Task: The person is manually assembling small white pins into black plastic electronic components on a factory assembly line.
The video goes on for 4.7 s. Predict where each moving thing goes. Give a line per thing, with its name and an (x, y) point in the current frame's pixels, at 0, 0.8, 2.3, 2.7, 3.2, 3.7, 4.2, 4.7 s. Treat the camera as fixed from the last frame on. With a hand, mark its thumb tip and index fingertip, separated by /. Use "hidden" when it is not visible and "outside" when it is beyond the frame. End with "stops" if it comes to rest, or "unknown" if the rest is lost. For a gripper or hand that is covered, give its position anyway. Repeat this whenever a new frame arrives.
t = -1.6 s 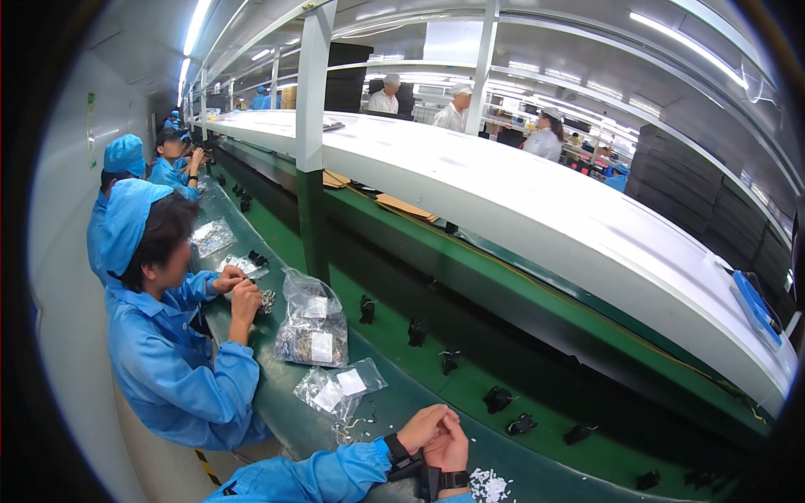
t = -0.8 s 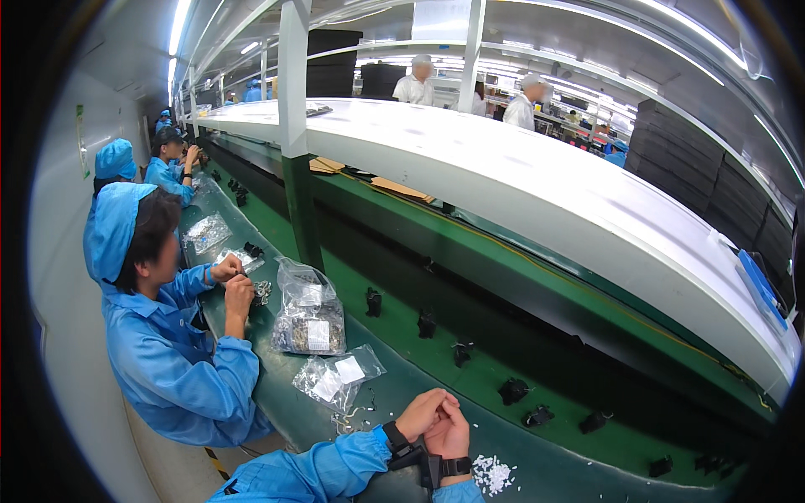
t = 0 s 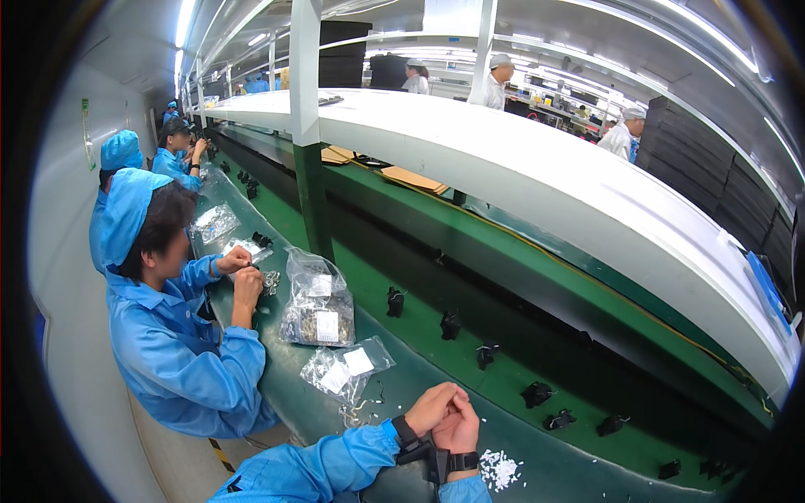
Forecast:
left hand: (453, 387)/(465, 397) (453, 387)/(465, 397) (455, 385)/(466, 396) (466, 391)/(484, 411) (477, 401)/(485, 418) (479, 409)/(485, 420) (479, 428)/(480, 429) (363, 404)/(359, 398)
right hand: (460, 397)/(456, 390) (460, 396)/(456, 390) (459, 397)/(455, 386) (483, 426)/(478, 421) (571, 477)/(571, 473) (556, 474)/(555, 471) stops

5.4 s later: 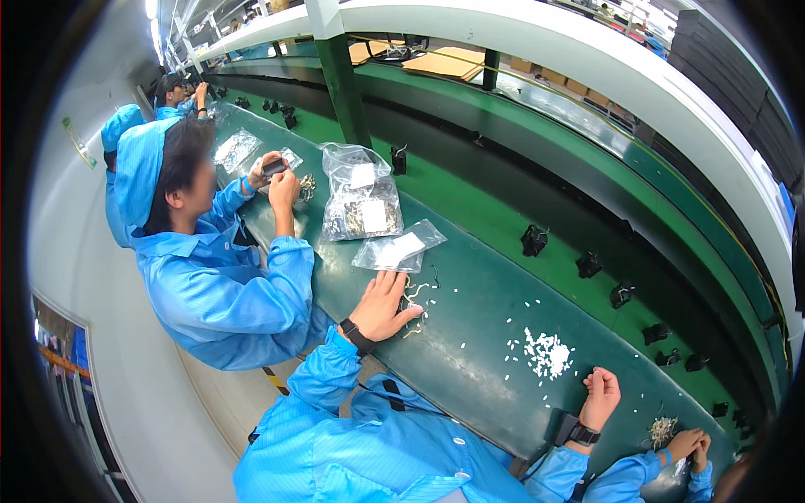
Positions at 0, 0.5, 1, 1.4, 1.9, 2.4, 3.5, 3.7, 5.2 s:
small clear zip bag with white label: (411, 244) (412, 245) (412, 245) (412, 245) (412, 245) (412, 245) (420, 311) (434, 343) (402, 260)
small bunch of short wires: (414, 308) (428, 323) (440, 307) stops
left hand: (419, 312)/(404, 273) (434, 349)/(434, 301) (399, 341)/(404, 309) (386, 326)/(397, 301) (391, 319)/(403, 297) (377, 305)/(393, 288) (414, 304)/(431, 296) (420, 314)/(441, 299) (406, 301)/(405, 294)
right hand: (598, 373)/(598, 370) (600, 373)/(599, 370) (493, 325)/(489, 309) (447, 281)/(443, 273) (430, 330)/(419, 325) (429, 319)/(422, 310) (480, 343)/(471, 318) (470, 361)/(458, 349) (474, 342)/(468, 339)

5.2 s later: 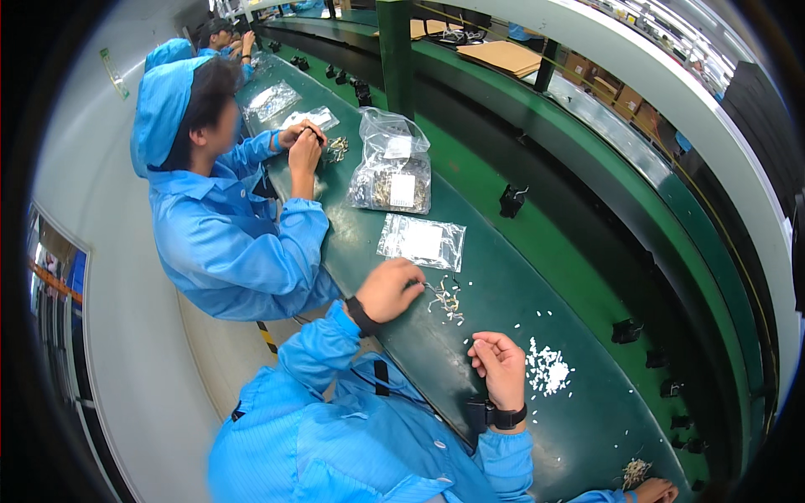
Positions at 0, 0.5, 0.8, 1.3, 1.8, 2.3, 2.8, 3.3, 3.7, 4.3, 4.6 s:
short black wire: hidden (436, 299) (438, 287) (444, 308) (441, 320) (436, 308) (435, 308) (445, 316) (449, 318) (456, 320) hidden
tiny white sleeve pin: (468, 341) (467, 341) (468, 341) (465, 339) (442, 325) (443, 314) (444, 310) (451, 320) (453, 321) (458, 323) hidden
left hand: (419, 284)/(420, 277) (423, 300)/(422, 292) (431, 291)/(426, 283) (436, 308)/(433, 301) (439, 316)/(439, 310) (421, 303)/(423, 296) (420, 307)/(423, 301) (435, 313)/(432, 307) (441, 313)/(442, 309) (449, 317)/(452, 314) (435, 298)/(437, 296)
right hand: (479, 343)/(474, 337) (474, 343)/(469, 337) (472, 343)/(467, 338) (468, 343)/(465, 336) (445, 332)/(442, 318) (440, 324)/(439, 320) (445, 316)/(444, 311) (454, 323)/(453, 320) (458, 324)/(458, 320) (462, 329)/(464, 325) (466, 326)/(467, 319)

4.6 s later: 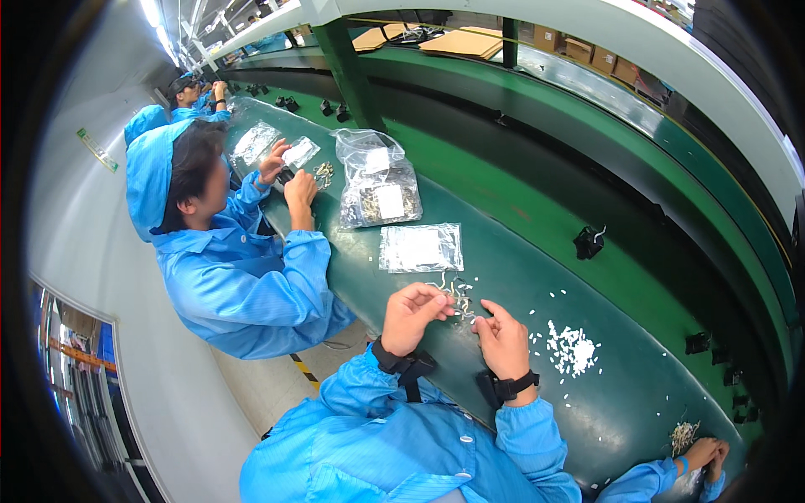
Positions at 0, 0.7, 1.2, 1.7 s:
short white wire: (450, 299) (529, 324) (577, 318) (576, 310)
left hand: (442, 301)/(444, 298) (519, 330)/(524, 325) (572, 321)/(574, 324) (569, 329)/(568, 328)
right hand: (480, 322)/(481, 315) (533, 332)/(536, 322) (578, 333)/(580, 327) (583, 330)/(584, 321)

